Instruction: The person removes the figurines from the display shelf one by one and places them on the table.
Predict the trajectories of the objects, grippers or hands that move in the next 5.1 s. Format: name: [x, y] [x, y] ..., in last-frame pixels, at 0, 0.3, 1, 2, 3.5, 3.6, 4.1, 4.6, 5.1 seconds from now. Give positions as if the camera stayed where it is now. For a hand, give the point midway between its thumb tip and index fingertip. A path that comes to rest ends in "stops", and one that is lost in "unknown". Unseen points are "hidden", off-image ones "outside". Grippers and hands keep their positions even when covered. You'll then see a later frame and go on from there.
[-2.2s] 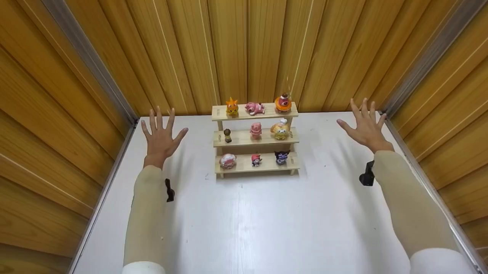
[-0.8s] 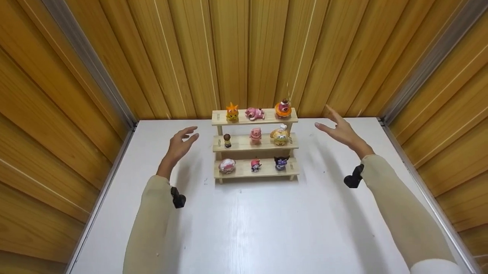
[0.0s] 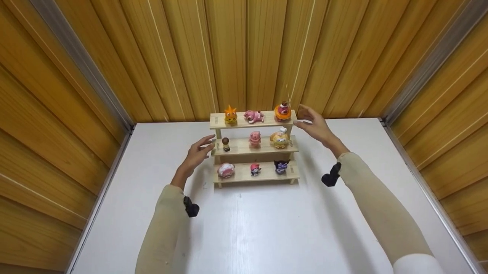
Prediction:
pink bear in orange pumpkin figurine: [283, 113] [283, 113] [283, 111] [285, 112] [268, 144] [266, 148] [251, 183] [246, 211] [235, 215]
right hand: [302, 116] [295, 113] [288, 113] [287, 114] [270, 149] [268, 154] [253, 188] [248, 216] [237, 220]

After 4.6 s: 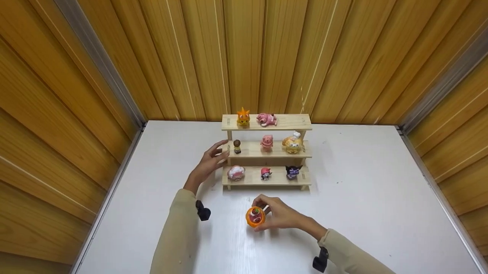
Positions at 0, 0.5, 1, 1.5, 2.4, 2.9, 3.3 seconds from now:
pink bear in orange pumpkin figurine: [255, 216] [244, 219] [238, 219] stops
right hand: [257, 221] [245, 225] [238, 225] [241, 227] [271, 197] [285, 149] [281, 125]

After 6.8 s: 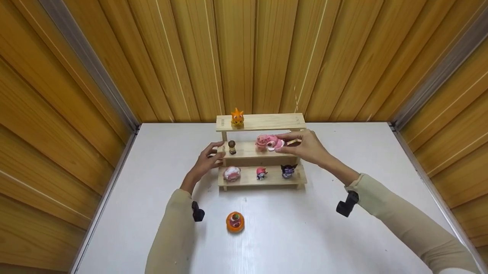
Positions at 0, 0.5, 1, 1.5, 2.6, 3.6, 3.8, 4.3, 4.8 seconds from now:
lying pink bear figurine: [274, 142] [277, 157] [276, 174] [270, 197] [262, 221] stops
right hand: [281, 147] [283, 161] [282, 179] [279, 202] [271, 226] [273, 212] [274, 202] [267, 172] [258, 131]

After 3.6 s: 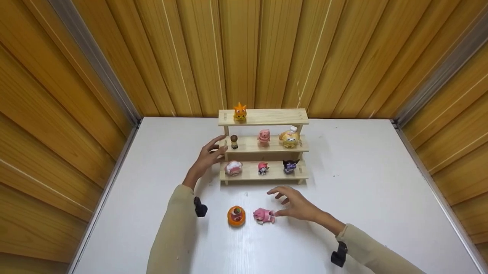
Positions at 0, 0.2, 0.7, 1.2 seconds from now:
right hand: [274, 207] [276, 197] [269, 167] [261, 126]

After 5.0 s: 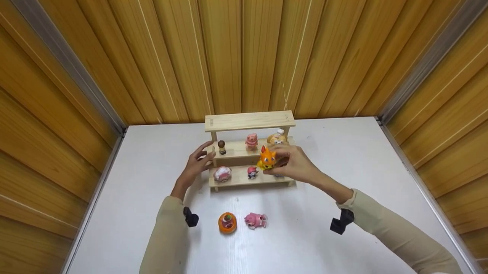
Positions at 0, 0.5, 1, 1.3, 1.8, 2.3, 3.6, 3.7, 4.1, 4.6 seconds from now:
orange fox-like figurine with flame tail: [267, 159] [280, 184] [284, 202] [282, 210] stops
right hand: [267, 168] [280, 193] [285, 210] [285, 217] [284, 219] [284, 219] [302, 195] [303, 191] [303, 174] [301, 156]

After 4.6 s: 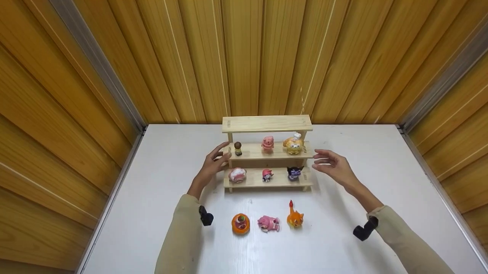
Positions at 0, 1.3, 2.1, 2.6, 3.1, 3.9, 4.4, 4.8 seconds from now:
round yellow figurine with white chef hat: [294, 145] [294, 145] [294, 146] [298, 148] [317, 152] [332, 169] [339, 183] [334, 192]
right hand: [318, 161] [300, 148] [299, 150] [303, 153] [321, 157] [334, 175] [340, 189] [335, 198]

